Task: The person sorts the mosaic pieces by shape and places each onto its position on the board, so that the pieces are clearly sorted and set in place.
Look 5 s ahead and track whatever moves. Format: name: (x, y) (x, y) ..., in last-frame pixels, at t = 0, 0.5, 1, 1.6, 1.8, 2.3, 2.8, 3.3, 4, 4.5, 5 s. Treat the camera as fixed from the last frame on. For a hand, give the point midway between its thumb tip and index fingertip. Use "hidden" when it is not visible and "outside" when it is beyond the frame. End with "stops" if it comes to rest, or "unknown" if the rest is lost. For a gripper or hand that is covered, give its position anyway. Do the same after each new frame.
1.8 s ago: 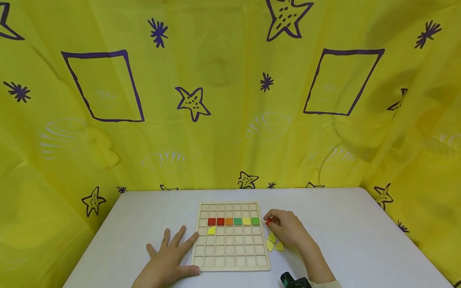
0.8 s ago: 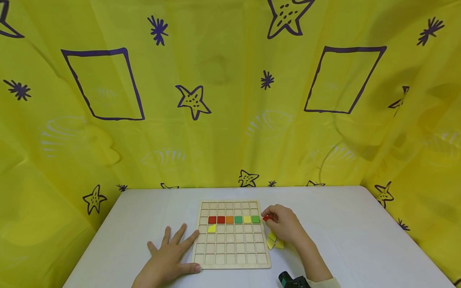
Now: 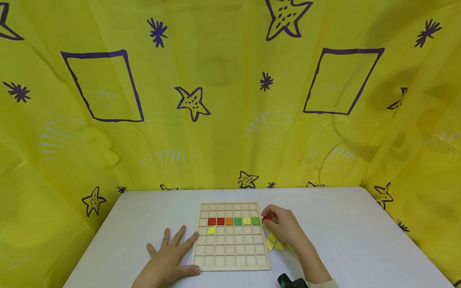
red quarter-circle mosaic piece: (266, 218) (263, 223) (263, 222) (259, 225) (256, 226) (248, 223) (241, 220) (234, 220) (228, 224) (224, 227) (222, 229)
right hand: (267, 221) (264, 226) (263, 225) (259, 228) (257, 228) (250, 225) (242, 223) (236, 223) (229, 227) (226, 229) (223, 231)

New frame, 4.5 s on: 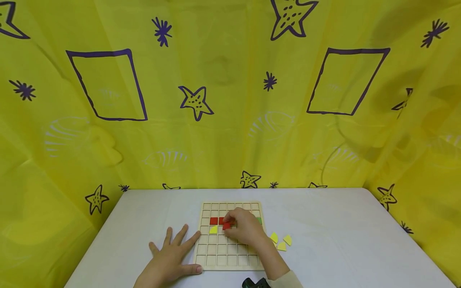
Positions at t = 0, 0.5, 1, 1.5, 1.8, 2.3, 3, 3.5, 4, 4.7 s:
right hand: (228, 229) (225, 231) (224, 232) (225, 233) (224, 234) (229, 232) (248, 230) (259, 227) (265, 224) (273, 224)

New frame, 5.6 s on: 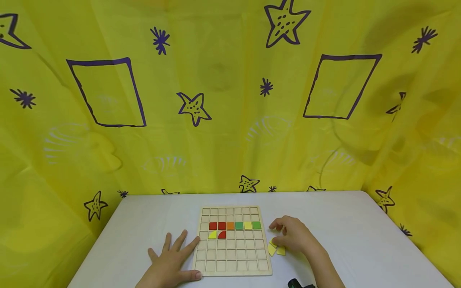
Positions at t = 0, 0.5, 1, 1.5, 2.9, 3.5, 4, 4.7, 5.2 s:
yellow quarter-circle mosaic piece: (272, 243) (272, 239) (270, 238) (270, 237) (272, 234) (272, 232) (268, 229) (260, 231) (255, 232)
right hand: (275, 237) (274, 237) (274, 236) (276, 239) (276, 238) (276, 237) (270, 233) (263, 233) (259, 235)

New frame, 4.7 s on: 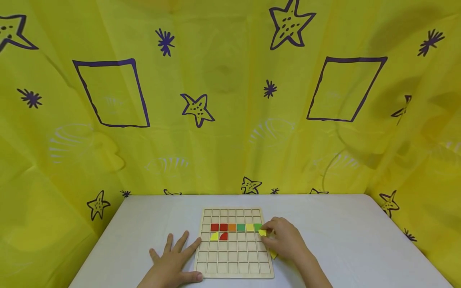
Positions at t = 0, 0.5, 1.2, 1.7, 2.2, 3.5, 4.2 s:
yellow quarter-circle mosaic piece: (262, 233) (257, 234) (251, 236) (246, 234) (241, 233) (234, 239) (232, 237)
right hand: (265, 236) (261, 237) (255, 239) (248, 237) (244, 236) (238, 241) (236, 239)

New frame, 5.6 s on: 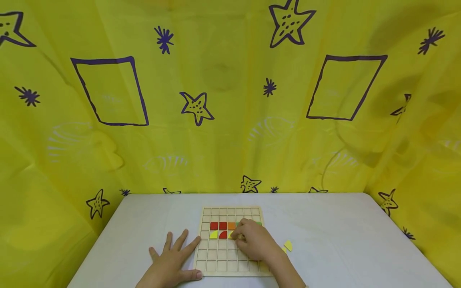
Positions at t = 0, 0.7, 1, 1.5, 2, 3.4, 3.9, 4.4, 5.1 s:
right hand: (238, 241) (255, 234) (261, 231) (270, 228) (278, 224) (286, 234) (287, 245) (289, 246) (289, 242)

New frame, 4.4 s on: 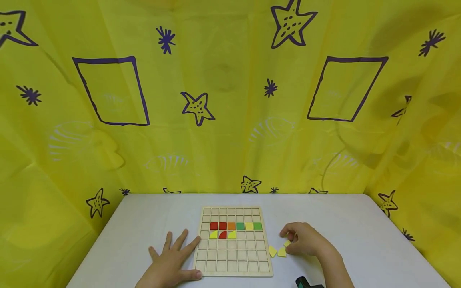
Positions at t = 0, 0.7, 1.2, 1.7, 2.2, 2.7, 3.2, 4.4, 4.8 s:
yellow quarter-circle mosaic piece: (287, 243) (286, 239) (287, 237) (283, 233) (280, 222) (274, 228) (271, 226) (270, 228) (267, 228)
right hand: (289, 246) (288, 242) (290, 242) (287, 237) (278, 223) (273, 230) (270, 227) (269, 231) (266, 229)

